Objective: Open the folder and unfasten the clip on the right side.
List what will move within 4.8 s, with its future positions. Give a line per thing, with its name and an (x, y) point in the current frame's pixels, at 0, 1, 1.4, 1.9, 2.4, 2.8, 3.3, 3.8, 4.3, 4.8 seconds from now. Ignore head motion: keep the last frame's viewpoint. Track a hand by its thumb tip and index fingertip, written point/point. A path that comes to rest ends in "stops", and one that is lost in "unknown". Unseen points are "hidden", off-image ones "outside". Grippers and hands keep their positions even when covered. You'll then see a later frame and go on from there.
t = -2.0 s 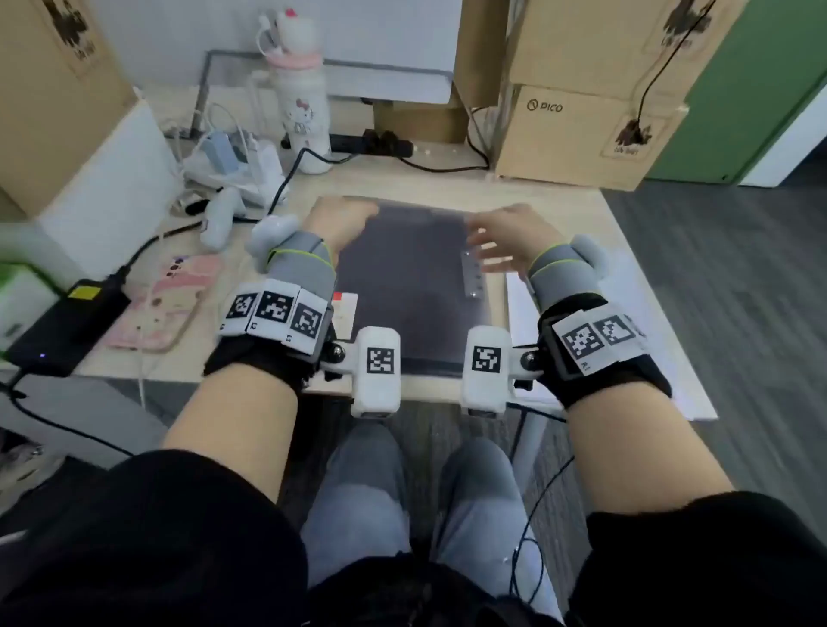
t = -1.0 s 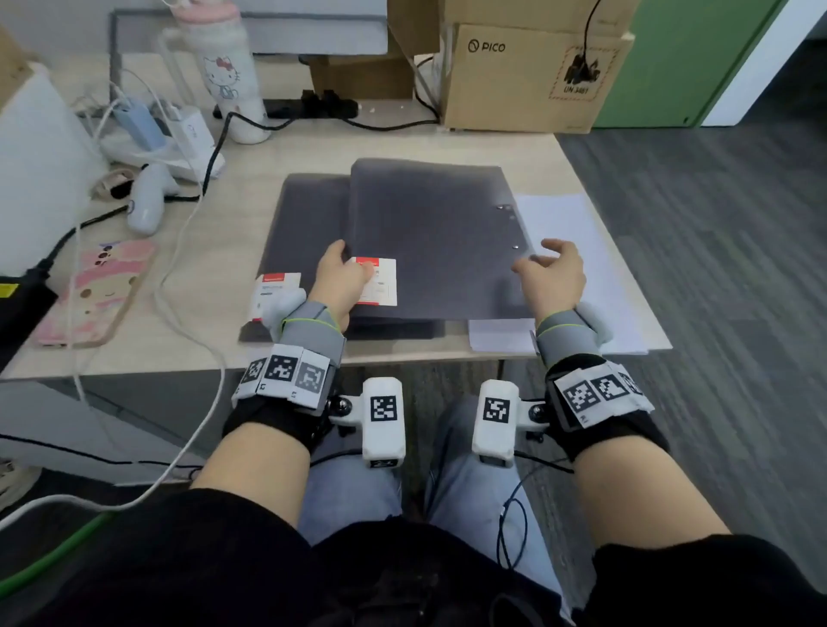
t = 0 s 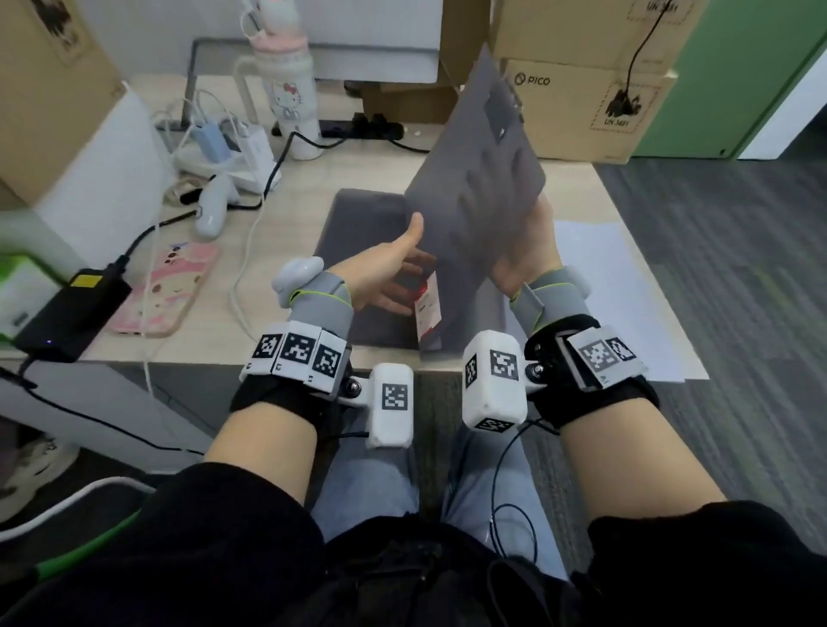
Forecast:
translucent gray clip folder: (473, 217) (393, 266) (395, 258) (390, 251) (394, 265) (403, 278) stops
left hand: (420, 213)/(438, 264) (229, 261)/(230, 263) (242, 277)/(233, 284) (240, 206)/(247, 215) (365, 211)/(372, 203) (449, 209)/(447, 202) (454, 202)/(447, 201) (478, 174)/(480, 175) (448, 201)/(465, 183) (486, 216)/(503, 195)
right hand: (508, 165)/(469, 171) (291, 244)/(315, 240) (306, 257)/(325, 253) (307, 259)/(323, 253) (414, 231)/(419, 228) (446, 244)/(466, 237) (442, 243)/(465, 235) (443, 243)/(467, 234) (450, 239)/(465, 233) (480, 255)/(502, 248)

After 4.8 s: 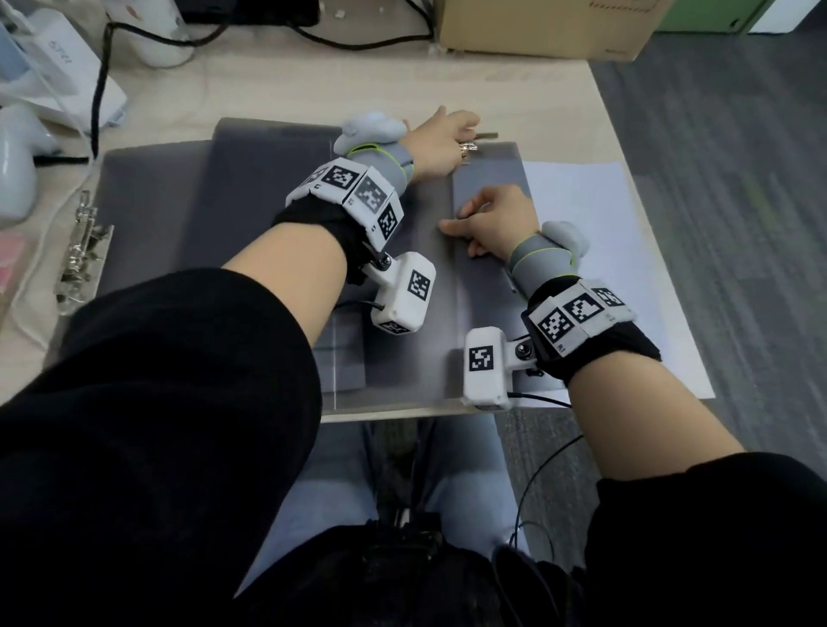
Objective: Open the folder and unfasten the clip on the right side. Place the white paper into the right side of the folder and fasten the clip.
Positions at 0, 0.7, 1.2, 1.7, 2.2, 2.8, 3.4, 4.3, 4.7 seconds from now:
translucent gray clip folder: (320, 265) (298, 265) (320, 270) stops
left hand: (445, 167)/(469, 129) (429, 197)/(469, 171) (485, 314)/(522, 297) (487, 305)/(504, 288) (499, 314)/(509, 295) (500, 314)/(510, 295) (495, 307)/(508, 290) (499, 309)/(514, 293) (485, 306)/(501, 292)
right hand: (436, 226)/(465, 218) (467, 249)/(473, 231) (610, 343)/(638, 326) (620, 344)/(668, 324) (621, 346)/(660, 328) (613, 343)/(661, 323) (607, 332)/(658, 318) (630, 327)/(676, 296) (634, 311)/(640, 301)

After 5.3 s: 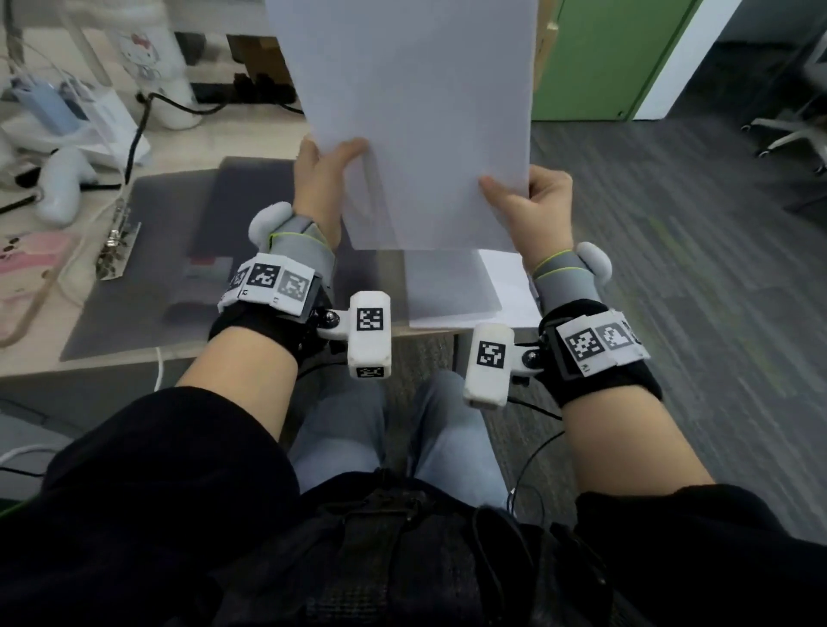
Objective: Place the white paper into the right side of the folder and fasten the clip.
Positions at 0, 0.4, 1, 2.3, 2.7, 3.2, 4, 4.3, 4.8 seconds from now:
white paper sheet: (420, 110) (401, 100) (389, 240) (384, 232) (384, 236) (383, 232) (377, 235) stops
left hand: (364, 146)/(349, 137) (331, 136)/(333, 118) (321, 223)/(304, 196) (321, 224)/(324, 226) (351, 213)/(359, 192) (361, 205)/(365, 187) stops
right hand: (477, 184)/(487, 210) (446, 159)/(453, 150) (450, 220)/(461, 195) (447, 217)/(455, 218) (418, 201)/(414, 197) (385, 145)/(385, 168) (354, 150)/(372, 159) (360, 155)/(375, 158) (352, 160)/(373, 152)

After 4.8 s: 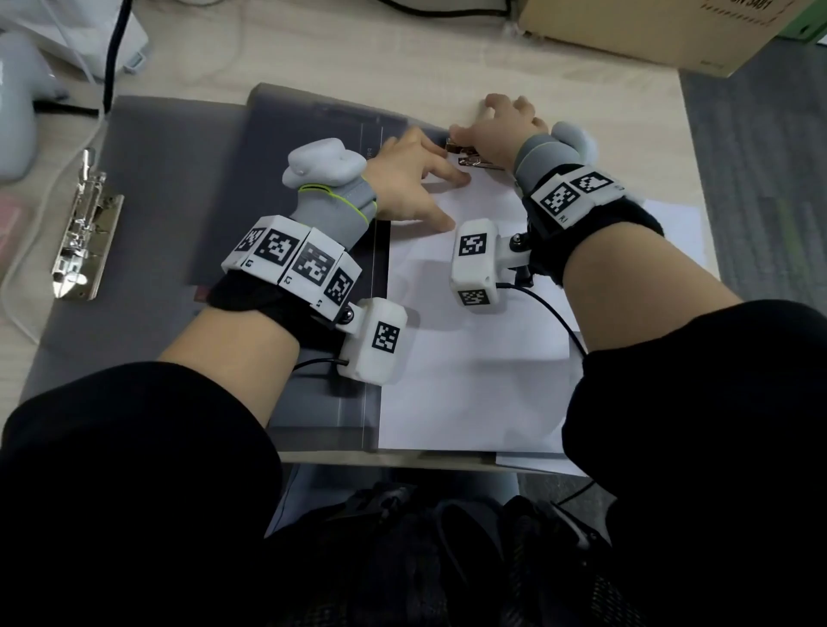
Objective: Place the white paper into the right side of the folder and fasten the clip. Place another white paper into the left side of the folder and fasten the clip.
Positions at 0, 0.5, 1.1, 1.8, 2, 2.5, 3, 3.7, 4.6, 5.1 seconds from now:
translucent gray clip folder: (371, 265) (377, 326) stops
white paper sheet: (476, 300) (483, 276) (553, 279) stops
white paper sheet: (665, 327) (665, 327) (665, 327) (636, 333) (634, 335) (675, 329) outside (535, 180) (286, 241) (267, 262)
left hand: (456, 222)/(467, 178) (467, 264)/(481, 205) (580, 388)/(592, 345) (579, 378)/(597, 352) (581, 375)/(598, 349) (581, 377)/(601, 351) (599, 223)/(553, 174) (358, 191)/(364, 176) (88, 275)/(90, 223) (123, 304)/(118, 254)
right hand: (457, 127)/(489, 109) (502, 214)/(540, 177) (667, 351)/(680, 327) (676, 383)/(726, 364) (673, 384)/(723, 369) (732, 381)/(704, 374) outside (595, 265)/(602, 250) (348, 262)/(386, 241) (318, 272)/(346, 254)

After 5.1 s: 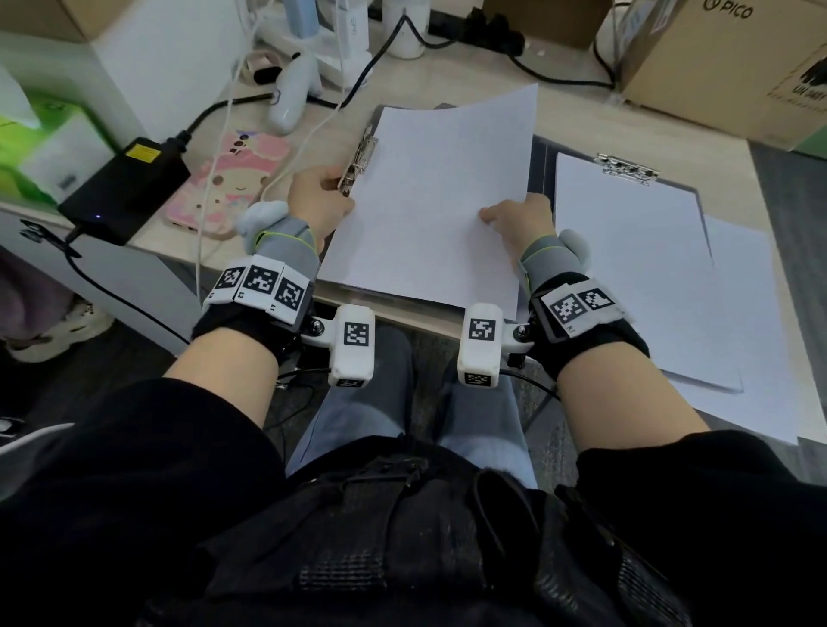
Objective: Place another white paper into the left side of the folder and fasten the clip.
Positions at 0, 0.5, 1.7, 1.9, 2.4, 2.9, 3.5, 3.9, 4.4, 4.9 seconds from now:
translucent gray clip folder: (540, 226) (540, 226) (511, 198) (514, 199) (510, 200) (505, 206) (500, 274) (691, 308) outside (768, 333)
white paper sheet: (439, 204) (433, 209) (434, 212) (437, 212) (439, 213) (441, 213) (446, 171) (603, 188) hidden hidden
left hand: (349, 209)/(347, 182) (350, 207)/(349, 176) (349, 106)/(377, 145) (363, 160)/(366, 164) (356, 188)/(366, 186) (346, 197)/(356, 190) (374, 134)/(398, 110) (626, 86)/(623, 21) (682, 268)/(697, 218) (635, 290)/(651, 271)
right hand: (475, 215)/(491, 211) (451, 218)/(489, 157) (393, 207)/(396, 170) (388, 210)/(396, 157) (391, 208)/(400, 156) (388, 207)/(401, 158) (396, 162)/(420, 132) (638, 90)/(631, 56) outside (742, 325)/(770, 311)

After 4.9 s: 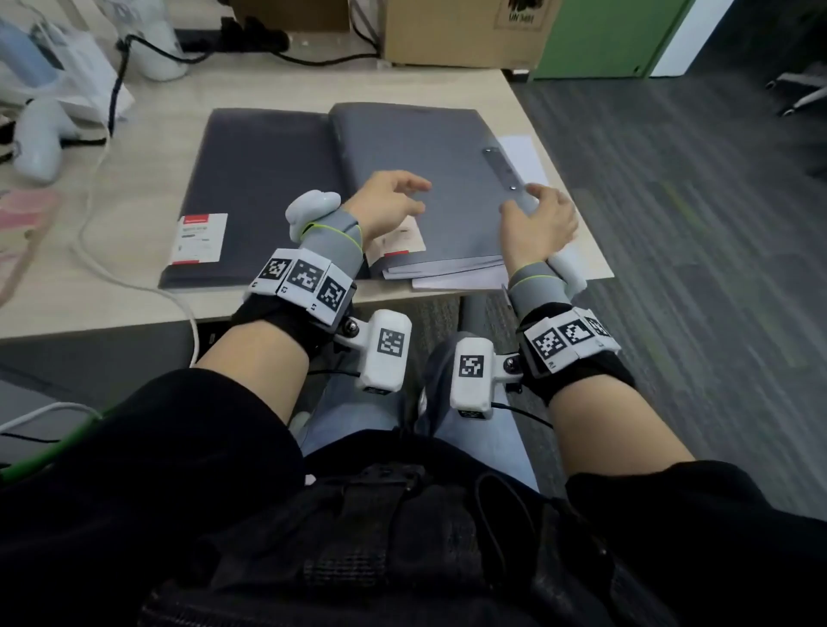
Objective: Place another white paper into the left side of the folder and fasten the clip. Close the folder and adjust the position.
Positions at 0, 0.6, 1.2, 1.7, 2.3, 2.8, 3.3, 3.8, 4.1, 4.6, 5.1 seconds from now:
translucent gray clip folder: (433, 185) (357, 193) (357, 193) (357, 193) (452, 253) (412, 217) (297, 260) (295, 270) stops
translucent gray clip folder: (265, 191) (258, 193) (149, 117) (287, 105) (435, 170) (406, 141) (275, 168) (262, 179) (268, 143) (377, 169) (396, 155)
left hand: (419, 210)/(429, 191) (232, 228)/(184, 228) (119, 155)/(101, 139) (243, 144)/(228, 137) (379, 201)/(366, 204) (345, 155)/(345, 166) (220, 187)/(224, 193) (216, 206)/(185, 187) (181, 174)/(136, 141) (287, 202)/(267, 174) (348, 205)/(337, 198)
right hand: (505, 207)/(525, 189) (338, 212)/(353, 181) (298, 171)/(335, 166) (410, 144)/(445, 138) (526, 204)/(536, 195) (485, 173)/(525, 170) (373, 199)/(401, 204) (363, 188)/(389, 177) (404, 176)/(414, 160) (502, 175)/(479, 179) (510, 131)/(455, 116)

